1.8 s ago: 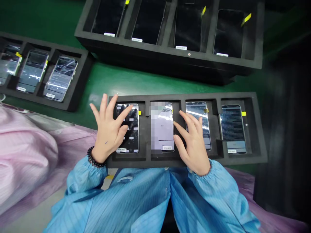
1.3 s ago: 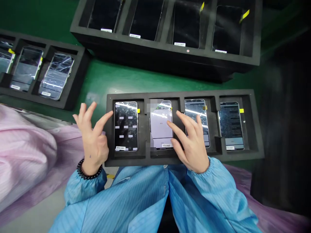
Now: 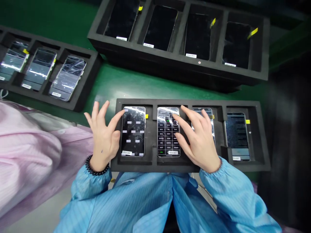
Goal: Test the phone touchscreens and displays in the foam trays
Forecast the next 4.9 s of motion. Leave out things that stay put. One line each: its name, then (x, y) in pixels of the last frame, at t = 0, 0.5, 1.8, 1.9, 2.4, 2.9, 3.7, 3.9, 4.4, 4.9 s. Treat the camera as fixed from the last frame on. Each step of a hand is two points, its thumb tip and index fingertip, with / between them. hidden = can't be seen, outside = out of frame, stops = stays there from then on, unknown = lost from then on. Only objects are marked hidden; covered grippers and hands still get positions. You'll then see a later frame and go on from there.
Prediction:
left hand: (118, 131)/(125, 110) (123, 126)/(125, 108) (132, 142)/(140, 120) (133, 139)/(140, 119) (112, 150)/(127, 130) (117, 153)/(129, 132) (132, 146)/(138, 122) (136, 149)/(144, 127) (135, 153)/(144, 132) (122, 160)/(136, 137)
right hand: (176, 131)/(172, 117) (180, 137)/(175, 128) (166, 124)/(164, 110) (168, 124)/(167, 110) (177, 129)/(175, 120) (166, 139)/(162, 129) (175, 145)/(172, 133) (170, 146)/(167, 133) (177, 146)/(174, 134) (170, 156)/(165, 141)

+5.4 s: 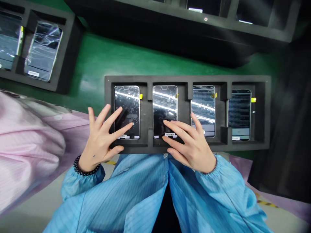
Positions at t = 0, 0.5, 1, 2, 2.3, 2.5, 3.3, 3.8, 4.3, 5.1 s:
left hand: (121, 146)/(131, 123) (123, 133)/(112, 104) (124, 133)/(113, 102) (129, 134)/(124, 102) (109, 119)/(105, 95) (110, 113)/(115, 98) (122, 102)/(130, 89) (137, 104)/(143, 90) (124, 103)/(128, 91) (119, 106)/(126, 92)
right hand: (167, 147)/(162, 138) (169, 150)/(163, 139) (182, 148)/(175, 139) (148, 156)/(144, 141) (146, 151)/(140, 135) (166, 128)/(160, 118) (174, 108)/(170, 96) (159, 102)/(155, 91) (173, 101)/(169, 92) (177, 102)/(175, 93)

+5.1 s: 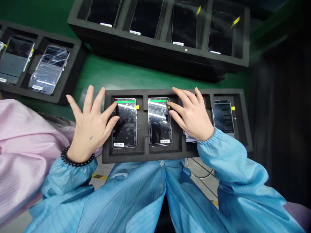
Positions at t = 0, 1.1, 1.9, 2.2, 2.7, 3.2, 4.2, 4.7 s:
left hand: (118, 116)/(123, 103) (117, 126)/(118, 112) (113, 145)/(118, 127) (113, 153)/(120, 140) (106, 158)/(116, 148) (119, 113)/(120, 102) (118, 117)/(119, 99) (119, 118)/(117, 99)
right hand: (169, 111)/(167, 104) (151, 121)/(150, 112) (151, 126)/(148, 113) (150, 139)/(148, 129) (155, 147)/(151, 145) (156, 108)/(153, 103) (169, 108)/(167, 102) (172, 115)/(173, 91)

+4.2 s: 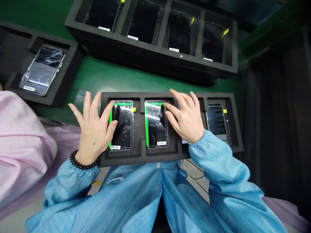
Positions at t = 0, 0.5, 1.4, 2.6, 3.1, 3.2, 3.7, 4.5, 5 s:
left hand: (115, 119)/(116, 101) (116, 120)/(114, 102) (117, 125)/(120, 109) (131, 145)/(133, 128) (132, 141)/(132, 120) (134, 135)/(133, 115) (137, 153)/(135, 132) (129, 146)/(129, 121) (125, 153)/(131, 136)
right hand: (166, 111)/(164, 105) (168, 117)/(169, 94) (164, 124)/(163, 116) (167, 137)/(164, 130) (167, 139)/(166, 131) (166, 134)/(165, 124) (167, 144)/(165, 136) (158, 146)/(151, 124) (153, 148)/(150, 139)

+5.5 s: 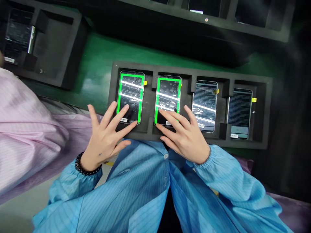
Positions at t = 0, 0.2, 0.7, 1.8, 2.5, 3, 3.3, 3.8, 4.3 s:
left hand: (132, 142)/(139, 122) (120, 137)/(127, 122) (118, 132)/(121, 126) (88, 99)/(103, 83) (91, 100)/(103, 84) (103, 103)/(108, 85) (101, 102)/(109, 85) (100, 101)/(109, 85) (112, 91)/(119, 70)
right hand: (162, 135)/(158, 126) (174, 135)/(171, 127) (182, 132)/(181, 130) (121, 130)/(120, 123) (190, 120)/(180, 111) (168, 138)/(162, 128) (164, 136)/(157, 127) (164, 134)/(156, 126) (186, 94)/(178, 92)

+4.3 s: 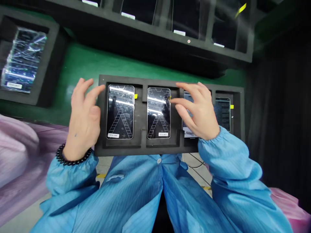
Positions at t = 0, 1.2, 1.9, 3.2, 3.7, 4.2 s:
left hand: (100, 111)/(106, 86) (85, 85)/(97, 70) (89, 84)/(99, 70) (89, 84)/(101, 71) (82, 67)/(96, 54) unknown
right hand: (175, 107)/(167, 105) (164, 117)/(161, 110) (153, 147)/(149, 140) (163, 118)/(158, 113) (172, 137)/(164, 130) (171, 117)/(162, 115)

